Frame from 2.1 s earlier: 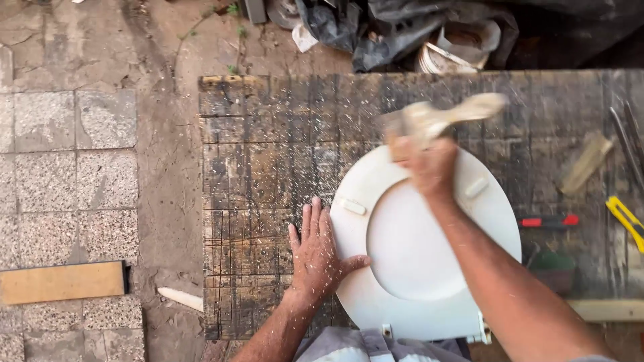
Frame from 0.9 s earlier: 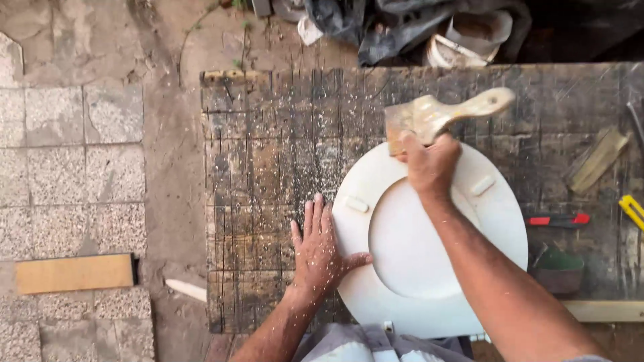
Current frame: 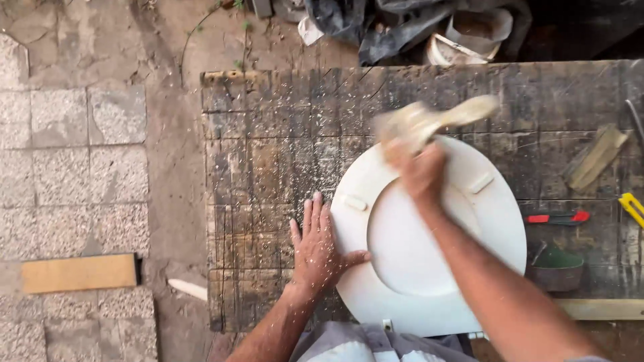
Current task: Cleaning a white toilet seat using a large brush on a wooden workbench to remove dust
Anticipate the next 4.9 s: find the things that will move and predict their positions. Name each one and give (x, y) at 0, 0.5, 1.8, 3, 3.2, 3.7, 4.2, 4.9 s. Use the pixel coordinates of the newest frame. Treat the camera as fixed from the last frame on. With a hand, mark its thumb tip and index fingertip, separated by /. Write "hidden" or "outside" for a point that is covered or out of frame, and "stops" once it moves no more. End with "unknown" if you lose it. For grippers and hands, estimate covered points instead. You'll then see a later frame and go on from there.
wide metal scraper with wooden handle: (425, 122) (420, 128) (381, 130) (344, 162) (373, 132) (378, 148) (367, 156) (406, 164)
right hand: (394, 148)/(397, 146) (390, 149)/(396, 144) (366, 163)/(372, 158) (347, 182)/(350, 174) (356, 163)/(358, 156) (354, 171)/(361, 168) (353, 183)/(362, 176) (374, 185)/(380, 188)

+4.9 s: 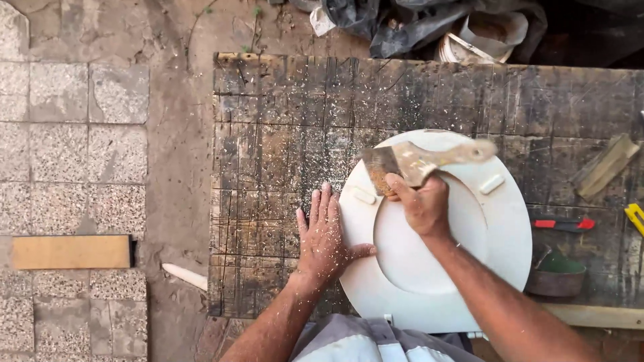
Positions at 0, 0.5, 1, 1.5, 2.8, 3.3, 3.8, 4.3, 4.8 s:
wide metal scraper with wooden handle: (420, 161) (409, 162) (406, 150) (408, 120) (407, 117) (425, 109) (452, 99) (385, 129) (409, 108)
right hand: (386, 180)/(392, 183) (378, 175)/(383, 177) (378, 162)/(387, 159) (390, 144)/(397, 147) (390, 144)/(394, 138) (399, 134)/(404, 140) (406, 133)/(408, 139) (370, 157)/(375, 151) (384, 144)/(389, 144)

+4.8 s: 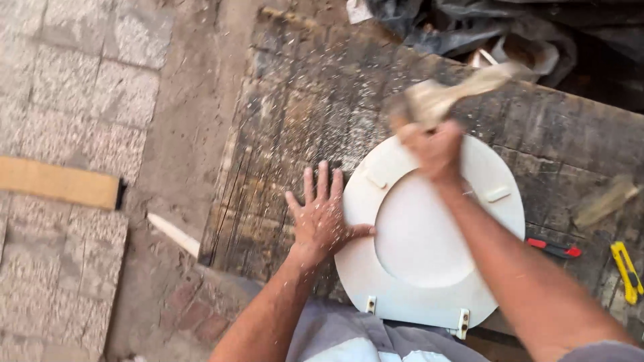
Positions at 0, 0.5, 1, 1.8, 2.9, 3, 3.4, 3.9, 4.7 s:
wide metal scraper with wooden handle: (439, 100) (454, 103) (424, 114) (392, 124) (414, 108) (401, 111) (441, 92) (397, 115) (430, 97)
right hand: (405, 130)/(410, 132) (414, 138)/(415, 141) (406, 141)/(407, 145) (381, 149)/(385, 141) (389, 134)/(393, 132) (384, 136)/(390, 138) (401, 126)/(403, 129) (386, 137)/(389, 146) (396, 142)/(399, 137)

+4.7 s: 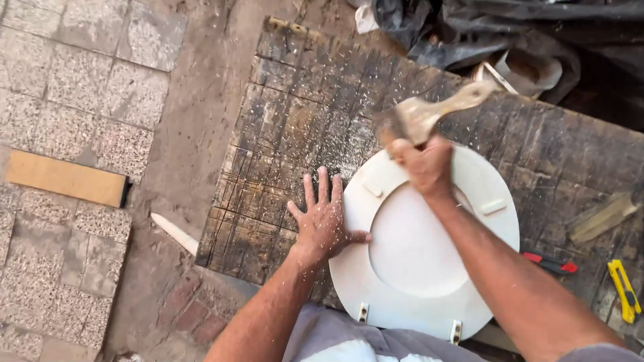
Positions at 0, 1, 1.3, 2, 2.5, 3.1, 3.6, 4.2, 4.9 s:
wide metal scraper with wooden handle: (427, 115) (381, 133) (432, 106) (455, 103) (453, 104) (468, 111) (445, 113) (434, 124) (444, 128)
right hand: (392, 156)/(396, 152) (373, 157)/(380, 160) (402, 141)/(403, 145) (422, 130)/(422, 140) (414, 134)/(416, 140) (421, 135)/(426, 135) (411, 138)/(420, 132) (402, 148)/(407, 146) (410, 148)/(410, 150)

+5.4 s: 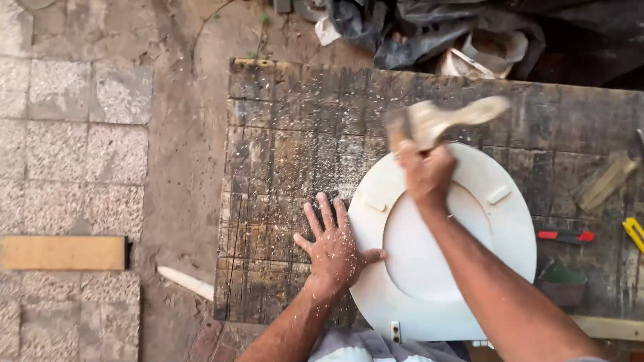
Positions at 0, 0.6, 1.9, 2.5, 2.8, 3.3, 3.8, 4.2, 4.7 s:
wide metal scraper with wooden handle: (436, 121) (421, 123) (384, 137) (374, 148) (371, 150) (381, 148) (475, 102) (445, 111) (428, 117)
right hand: (398, 151)/(402, 150) (388, 158)/(390, 153) (366, 172)/(369, 168) (362, 180)/(367, 174) (362, 176)/(366, 173) (372, 179)/(379, 173) (433, 132)/(437, 133) (403, 145)/(406, 142) (393, 146)/(395, 153)

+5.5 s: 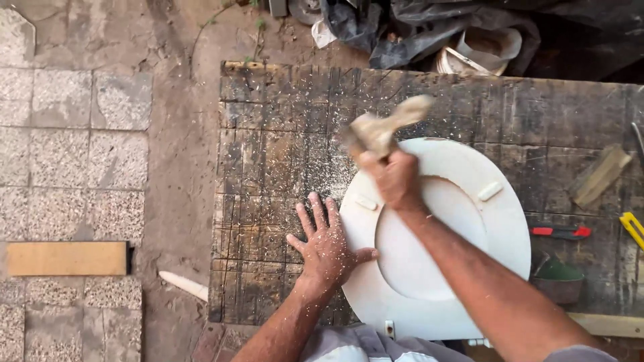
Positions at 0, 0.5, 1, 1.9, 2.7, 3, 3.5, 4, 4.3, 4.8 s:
wide metal scraper with wooden handle: (382, 130) (401, 125) (400, 124) (374, 136) (534, 110) (370, 139) (440, 141) (428, 144) (386, 158) (377, 161)
right hand: (372, 148)/(374, 152) (384, 148)/(386, 153) (379, 146)/(385, 147) (369, 160)/(376, 160) (481, 131)/(485, 130) (363, 157)/(370, 171) (412, 158)/(417, 172) (407, 171)/(407, 175) (381, 179)/(381, 172) (375, 181)/(382, 182)

